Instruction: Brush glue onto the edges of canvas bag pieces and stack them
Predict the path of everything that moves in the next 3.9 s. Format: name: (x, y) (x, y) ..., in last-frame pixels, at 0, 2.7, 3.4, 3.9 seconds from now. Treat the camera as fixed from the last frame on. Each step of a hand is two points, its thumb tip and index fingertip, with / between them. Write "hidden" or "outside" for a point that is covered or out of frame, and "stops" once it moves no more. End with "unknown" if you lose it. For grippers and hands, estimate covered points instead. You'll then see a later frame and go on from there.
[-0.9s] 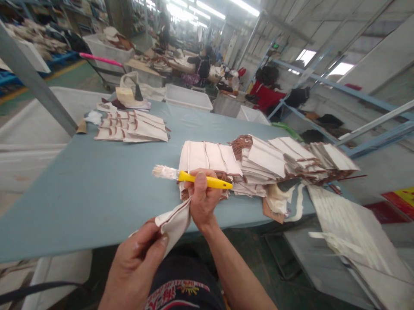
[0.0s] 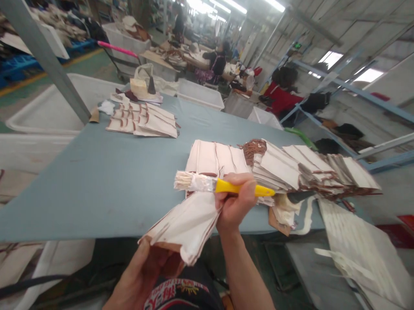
yellow-handled glue brush: (223, 186) (215, 197) (222, 185) (209, 199)
cream canvas bag piece with brown trim: (184, 226) (185, 234) (184, 223) (152, 204)
left hand: (151, 230)/(173, 221) (155, 226)/(155, 204) (162, 218)/(164, 226) (155, 224)/(166, 232)
right hand: (253, 178)/(230, 186) (226, 190)/(210, 193) (240, 173)/(222, 183) (211, 183)/(207, 199)

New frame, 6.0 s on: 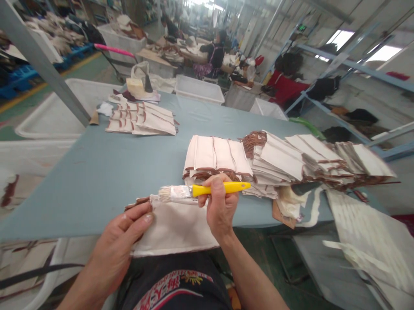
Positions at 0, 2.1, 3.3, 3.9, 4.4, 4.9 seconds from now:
yellow-handled glue brush: (204, 190) (178, 185) (194, 179) (195, 203) (204, 193) (193, 190)
cream canvas bag piece with brown trim: (176, 226) (154, 224) (162, 218) (147, 197) (151, 196) (159, 203)
right hand: (215, 175)/(205, 189) (195, 174)/(180, 185) (209, 169)/(195, 178) (194, 183)/(190, 201) (202, 176)/(199, 195) (202, 175)/(197, 187)

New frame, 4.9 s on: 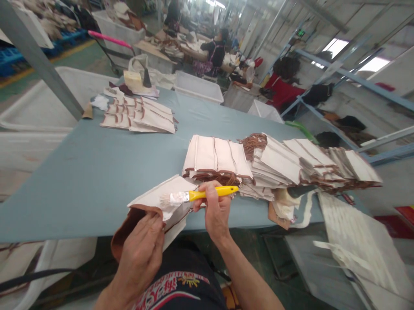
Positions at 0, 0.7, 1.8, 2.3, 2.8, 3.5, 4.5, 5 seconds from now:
yellow-handled glue brush: (199, 195) (211, 201) (207, 201) (193, 218) (196, 215) (220, 210) (205, 210) (204, 216)
cream canvas bag piece with brown trim: (162, 207) (162, 206) (158, 202) (169, 197) (166, 198) (156, 195) (159, 203) (160, 200)
left hand: (157, 229)/(168, 219) (159, 229)/(167, 222) (154, 209)/(149, 227) (156, 213)/(154, 221) (158, 214)/(155, 230) (158, 219)/(157, 239) (157, 229)/(162, 232) (159, 228)/(161, 236)
right hand: (209, 179)/(202, 190) (221, 189)/(208, 200) (219, 202)/(201, 201) (204, 212)/(185, 217) (205, 207)/(188, 215) (230, 191)/(210, 209) (204, 187)/(200, 208) (211, 189)/(204, 210)

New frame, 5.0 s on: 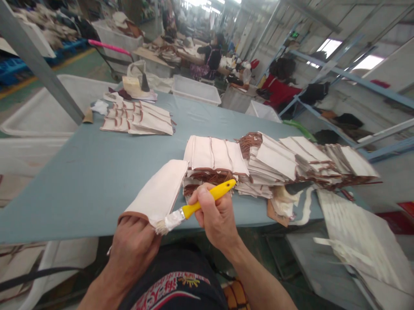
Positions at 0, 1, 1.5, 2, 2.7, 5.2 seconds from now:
yellow-handled glue brush: (196, 207) (197, 214) (206, 202) (195, 200) (241, 193) hidden
cream canvas bag piece with brown trim: (157, 196) (157, 200) (167, 221) (172, 233) (197, 221) (172, 111)
left hand: (156, 222)/(158, 231) (154, 226)/(157, 239) (155, 220)/(149, 230) (161, 225)/(164, 223) (177, 226)/(183, 232) (160, 90)/(162, 94)
right hand: (202, 181)/(197, 202) (205, 192)/(195, 213) (215, 184)/(202, 201) (211, 187)/(194, 199) (252, 187)/(227, 194) unknown

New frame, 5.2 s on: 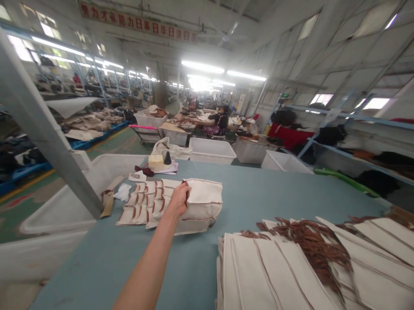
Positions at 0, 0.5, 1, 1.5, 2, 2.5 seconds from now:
cream canvas bag piece with brown trim: (202, 198) (196, 196) (190, 193) stops
cream canvas bag piece with brown trim: (275, 276) (275, 276) (275, 276) (275, 276) (273, 277) outside

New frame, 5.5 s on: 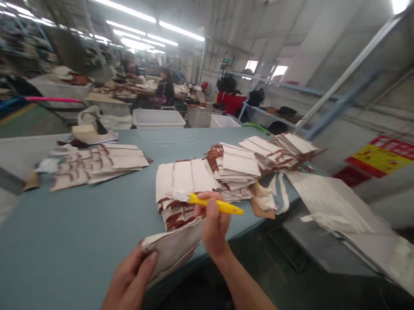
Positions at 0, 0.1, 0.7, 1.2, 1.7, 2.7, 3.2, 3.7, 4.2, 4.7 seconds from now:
yellow-handled glue brush: (206, 202) (206, 204) (172, 252) (160, 259) (164, 255) (164, 291) (179, 224) (172, 267) (174, 256) (171, 237)
cream canvas bag piece with brown trim: (175, 246) (167, 250) (153, 294) (146, 294) (159, 286) (162, 280) (141, 263) (127, 261) (132, 265) (135, 279)
left hand: (156, 255)/(162, 249) (151, 253)/(161, 246) (133, 280)/(151, 261) (134, 293)/(148, 253) (138, 285)/(148, 254) (142, 274)/(151, 254) (142, 264)/(148, 271) (129, 283)/(132, 305) (136, 288)/(142, 307) (133, 279)/(142, 283)
right hand: (207, 202)/(192, 203) (214, 196)/(201, 206) (169, 243)/(162, 257) (153, 261)/(147, 270) (152, 268)/(147, 269) outside/(156, 300) (184, 221)/(173, 227) (167, 259)/(162, 274) (173, 235)/(169, 255) (168, 238)/(160, 236)

